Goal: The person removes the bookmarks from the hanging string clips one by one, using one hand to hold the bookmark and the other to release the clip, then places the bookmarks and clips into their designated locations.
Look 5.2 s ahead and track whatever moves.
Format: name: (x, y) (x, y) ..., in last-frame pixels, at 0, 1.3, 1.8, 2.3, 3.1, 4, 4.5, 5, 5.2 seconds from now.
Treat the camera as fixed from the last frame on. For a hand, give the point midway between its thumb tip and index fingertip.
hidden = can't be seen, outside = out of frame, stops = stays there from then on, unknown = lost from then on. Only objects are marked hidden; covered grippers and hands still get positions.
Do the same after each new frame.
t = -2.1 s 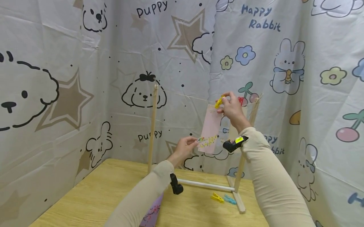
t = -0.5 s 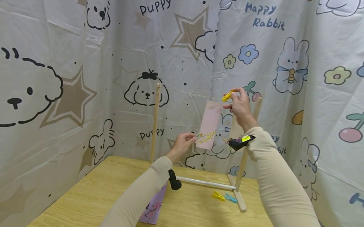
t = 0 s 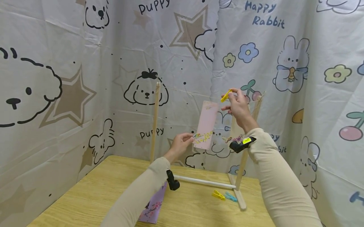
pink bookmark with yellow flowers: (206, 125) (202, 128) (199, 130) (195, 131) (186, 135) (182, 139) (176, 144) (176, 148) (176, 150)
yellow clothespin: (226, 96) (225, 105) (223, 109) (222, 114) (219, 124) (219, 138) (216, 146) (219, 148) (218, 149)
left hand: (194, 137) (190, 140) (187, 142) (183, 144) (175, 147) (171, 152) (165, 156) (165, 161) (165, 163)
right hand: (227, 92) (225, 100) (224, 104) (222, 108) (220, 118) (219, 130) (216, 139) (218, 141) (217, 142)

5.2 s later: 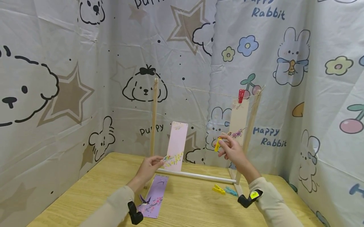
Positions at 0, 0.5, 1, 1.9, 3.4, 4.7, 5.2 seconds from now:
pink bookmark with yellow flowers: (176, 147) (174, 150) (172, 156) (169, 163) (164, 178) (160, 191) (159, 195)
yellow clothespin: (218, 145) (218, 150) (220, 153) (220, 169) (221, 193) (221, 197) (220, 197)
left hand: (165, 159) (163, 162) (159, 168) (157, 176) (151, 188) (147, 198) (148, 200)
right hand: (217, 138) (216, 142) (218, 146) (219, 161) (217, 183) (214, 187) (213, 188)

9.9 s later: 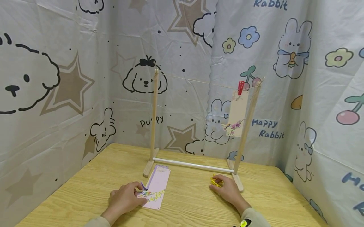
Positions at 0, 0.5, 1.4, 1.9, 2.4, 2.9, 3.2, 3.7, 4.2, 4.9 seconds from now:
left hand: (146, 193) (146, 194) (147, 191) (147, 191) (147, 190) (152, 184) (152, 183) (153, 181) (161, 181) (179, 153)
right hand: (209, 180) (209, 181) (209, 181) (209, 180) (209, 180) (212, 170) (212, 168) (211, 167) (219, 161) (235, 144)

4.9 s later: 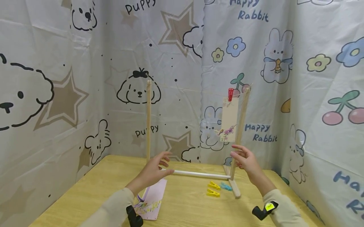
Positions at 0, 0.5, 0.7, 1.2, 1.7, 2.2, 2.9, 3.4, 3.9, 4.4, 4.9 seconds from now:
left hand: (174, 160) (178, 153) (179, 150) (186, 147) (190, 144) (194, 140) (203, 136) (212, 134) (216, 132) (220, 134) (219, 135)
right hand: (229, 148) (234, 138) (237, 133) (241, 126) (244, 114) (240, 107) (240, 97) (238, 93) (235, 92) (232, 90) (231, 90)

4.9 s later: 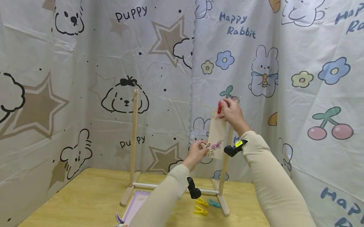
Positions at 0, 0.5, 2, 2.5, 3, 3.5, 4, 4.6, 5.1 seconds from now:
cream bookmark with purple flowers: (217, 134) (216, 135) (214, 135) (214, 135) (214, 134) (213, 132) (212, 131) (211, 130) (208, 131)
red clothespin: (220, 107) (220, 108) (221, 109) (221, 109) (221, 107) (220, 105) (220, 103) (221, 98) (219, 105)
left hand: (208, 146) (206, 147) (204, 146) (204, 146) (204, 145) (205, 144) (205, 143) (203, 143) (200, 144)

